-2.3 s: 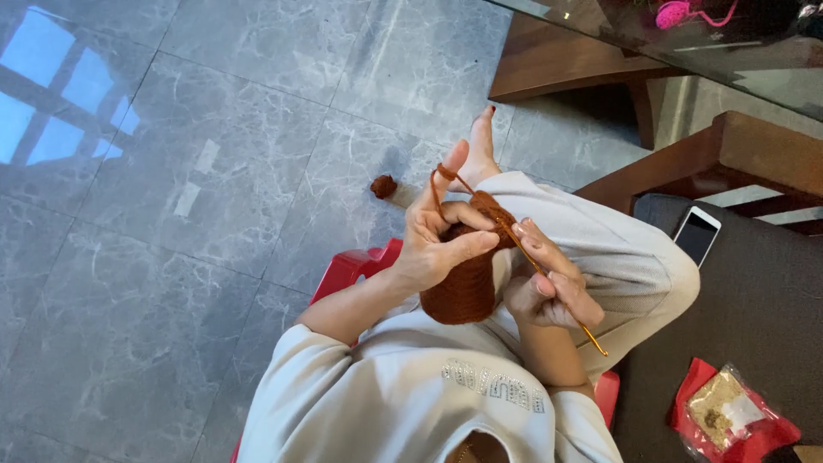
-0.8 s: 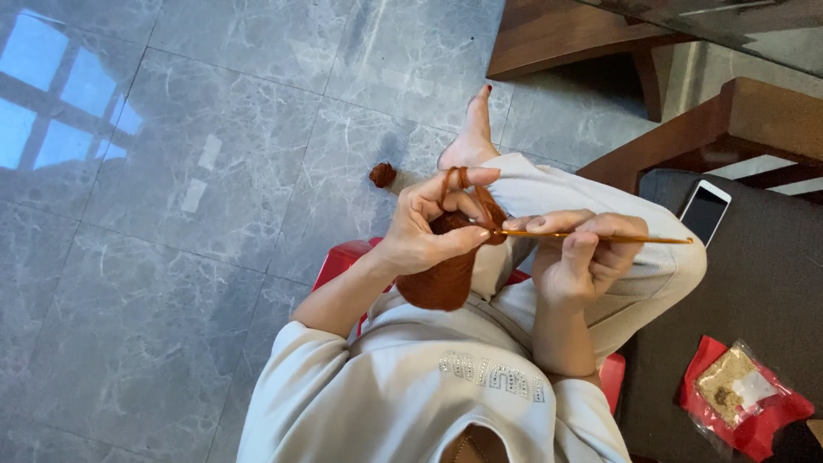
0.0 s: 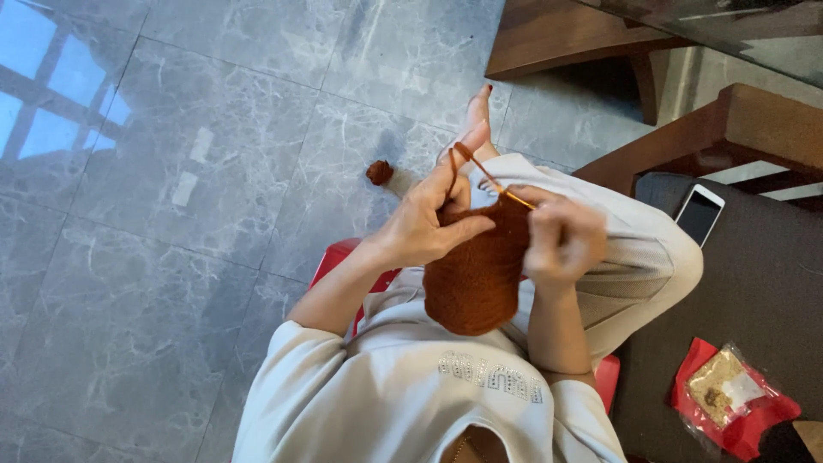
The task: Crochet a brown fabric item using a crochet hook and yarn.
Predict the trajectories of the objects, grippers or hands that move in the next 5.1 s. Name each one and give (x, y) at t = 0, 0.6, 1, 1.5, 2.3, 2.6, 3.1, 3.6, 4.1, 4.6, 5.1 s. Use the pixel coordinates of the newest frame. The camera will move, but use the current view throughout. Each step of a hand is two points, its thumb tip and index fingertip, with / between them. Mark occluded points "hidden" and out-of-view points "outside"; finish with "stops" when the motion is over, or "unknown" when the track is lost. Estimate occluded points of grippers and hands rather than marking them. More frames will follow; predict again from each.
gold crochet hook: (547, 216) (571, 206) (578, 215) (570, 259) (510, 231) (543, 268) (575, 238) (531, 233) (536, 232) (527, 236) (586, 241)
brown crocheted piece: (477, 268) (470, 269) (461, 262) (478, 250) (473, 249) (453, 258) (458, 258) (460, 258) (453, 261) (463, 265) (451, 254)
left hand: (489, 215)/(479, 128) (498, 233)/(498, 160) (492, 230)/(496, 175) (484, 220)/(493, 185) (501, 234)/(486, 158) (488, 228)/(485, 152) (492, 220)/(505, 177) (502, 221)/(507, 179) (500, 221)/(485, 133) (509, 231)/(493, 149) (495, 232)/(494, 158)
right hand: (538, 203)/(541, 223) (587, 206)/(576, 200) (590, 215)/(579, 212) (544, 252)/(541, 247) (497, 251)/(511, 248) (517, 273)/(532, 258) (580, 230)/(571, 239) (508, 231)/(521, 225) (527, 230)/(545, 226) (508, 231)/(512, 225) (586, 243)/(584, 238)

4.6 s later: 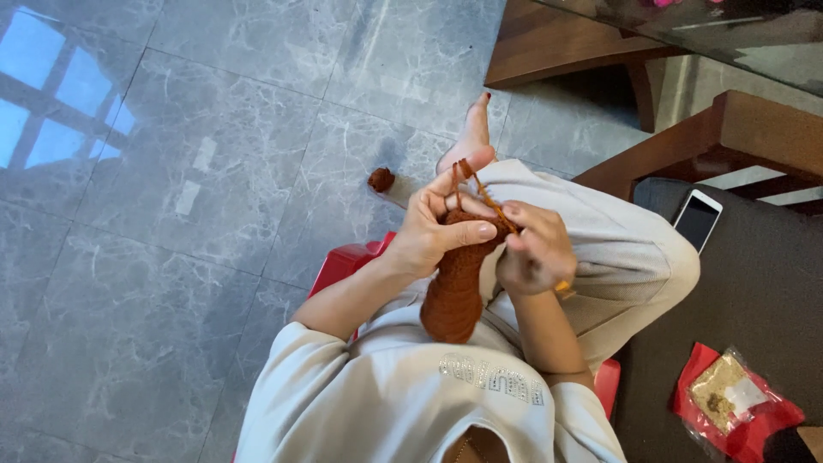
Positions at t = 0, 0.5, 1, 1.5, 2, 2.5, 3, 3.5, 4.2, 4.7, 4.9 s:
gold crochet hook: (522, 240) (579, 245) (572, 249) (533, 227) (531, 240) (532, 234) (576, 251) (580, 239) (557, 222) (549, 208) (538, 214)
brown crocheted piece: (459, 270) (447, 259) (445, 253) (468, 259) (447, 261) (454, 274) (433, 261) (424, 272) (447, 263) (457, 259) (454, 248)
left hand: (504, 236)/(488, 156) (491, 237)/(488, 164) (472, 221)/(493, 202) (490, 244)/(492, 177) (497, 241)/(437, 123) (492, 243)/(462, 142) (495, 238)/(469, 136) (485, 254)/(497, 166) (494, 246)/(488, 157) (492, 222)/(479, 140) (485, 211)/(468, 141)
right hand: (503, 236)/(506, 230) (579, 247)/(577, 242) (551, 237)/(547, 244) (518, 221)/(529, 227) (519, 234)/(510, 229) (527, 235)/(536, 227) (571, 257)/(570, 246) (576, 241)/(573, 235) (564, 221)/(557, 220) (552, 206)/(556, 211) (547, 209)/(557, 219)

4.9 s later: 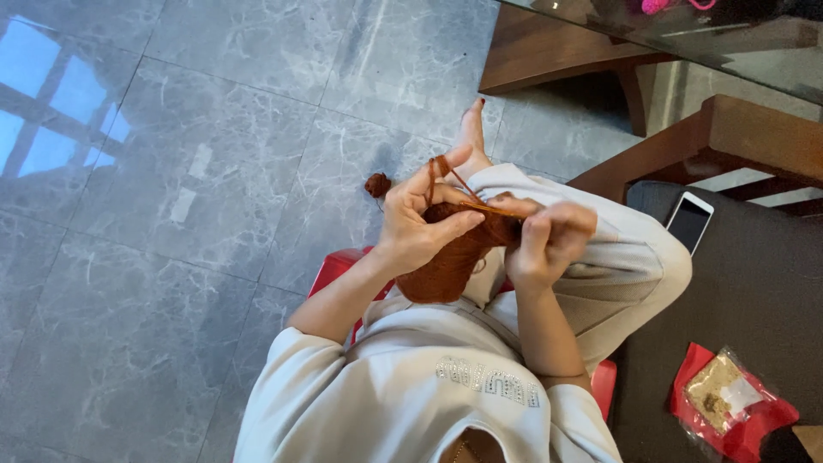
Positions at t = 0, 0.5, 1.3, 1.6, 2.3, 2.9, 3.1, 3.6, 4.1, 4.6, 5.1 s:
gold crochet hook: (534, 217) (544, 222) (560, 208) (564, 223) (562, 209) (646, 244) (673, 231) (630, 234) (637, 272) (653, 297) (653, 302)
brown crocheted piece: (451, 252) (467, 260) (439, 259) (436, 258) (441, 267) (504, 271) (550, 294) (548, 272) (537, 299) (545, 308) (545, 306)
left hand: (482, 215)/(465, 147) (495, 229)/(474, 141) (479, 229)/(476, 159) (476, 223)/(478, 171) (481, 226)/(468, 141) (563, 231)/(567, 125) (598, 228)/(610, 140) (577, 234)/(598, 159) (577, 267)/(606, 186) (592, 285)/(641, 224) (588, 282)/(640, 225)
right hand: (542, 213)/(552, 222) (545, 231)/(549, 229) (580, 204)/(566, 202) (576, 224)/(562, 220) (579, 211)/(562, 210) (610, 236)/(613, 231) (631, 209)/(620, 209) (633, 228)/(631, 228) (645, 270)/(633, 271) (670, 300)/(652, 298) (656, 301)/(646, 301)

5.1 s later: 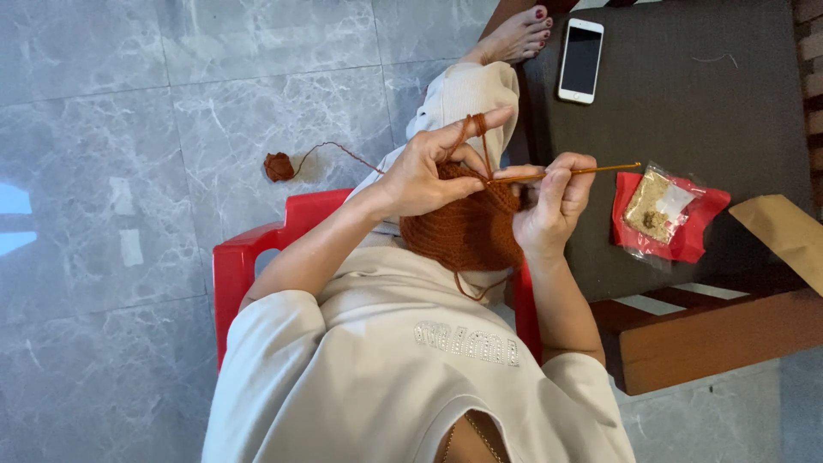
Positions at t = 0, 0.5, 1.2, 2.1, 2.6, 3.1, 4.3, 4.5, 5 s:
gold crochet hook: (564, 172) (563, 175) (549, 175) (550, 172) (556, 174) (555, 175) (553, 196) (544, 210) (559, 181)
left hand: (489, 184)/(511, 105) (479, 182)/(507, 113) (492, 186)/(491, 120) (495, 198)/(498, 144) (494, 197)/(503, 144) (490, 198)/(502, 151) (488, 198)/(494, 141) (487, 192)/(493, 142) (488, 200)/(496, 150)
right hand: (566, 170)/(558, 173) (561, 172)/(546, 180) (550, 167)/(549, 177) (556, 167)/(556, 168) (557, 172)/(559, 175) (553, 169)/(554, 177) (538, 184)/(534, 191) (506, 197)/(510, 195) (545, 183)/(542, 178)

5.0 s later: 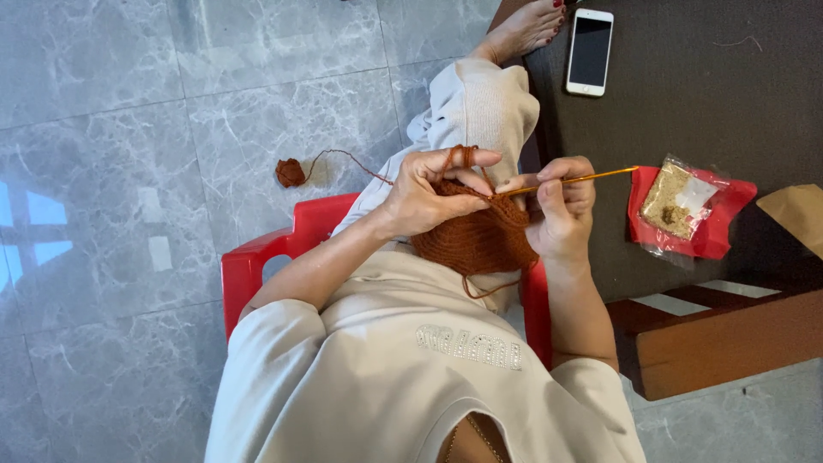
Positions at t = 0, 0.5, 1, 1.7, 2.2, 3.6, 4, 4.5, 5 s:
gold crochet hook: (564, 181) (573, 190) (546, 217) (518, 231) (554, 245) (572, 197) (573, 199) (570, 253) (560, 224)
left hand: (492, 203)/(498, 153) (492, 206)/(503, 161) (486, 201)/(501, 166) (506, 201)/(492, 125) (488, 207)/(498, 129) (510, 206)/(517, 155) (509, 210)/(517, 153) (510, 209)/(514, 146) (514, 212)/(514, 140)
right hand: (550, 184)/(548, 179) (544, 188)/(543, 187) (501, 203)/(502, 203) (507, 216)/(497, 212) (521, 227)/(519, 226) (559, 201)/(556, 194) (554, 199)/(554, 194) (540, 233)/(550, 229) (529, 211)/(533, 203)

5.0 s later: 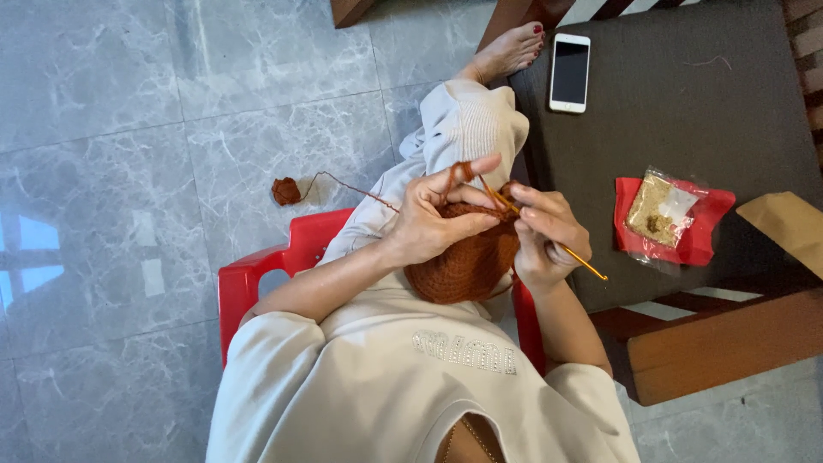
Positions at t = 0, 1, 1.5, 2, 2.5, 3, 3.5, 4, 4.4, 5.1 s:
gold crochet hook: (545, 234) (565, 197) (569, 207) (572, 226) (557, 254) (511, 257) (517, 253) (559, 265) (577, 234) (553, 260)
brown crocheted piece: (462, 252) (472, 245) (467, 241) (468, 238) (465, 236) (469, 243) (468, 254) (459, 252) stops
left hand: (501, 223)/(498, 156) (493, 225)/(474, 121) (486, 222)/(486, 131) (489, 222)/(492, 142) (485, 217)/(494, 156) (489, 196)/(485, 143) (496, 227)/(483, 126) (486, 226)/(488, 132) (491, 222)/(494, 138) (491, 202)/(490, 145)
right hand: (516, 222)/(519, 215) (558, 199)/(550, 196) (555, 207)/(544, 207) (548, 224)/(536, 222) (517, 240)/(519, 228) (486, 226)/(490, 224) (505, 244)/(502, 242) (530, 261)/(534, 245) (562, 230)/(549, 225) (527, 249)/(533, 236)

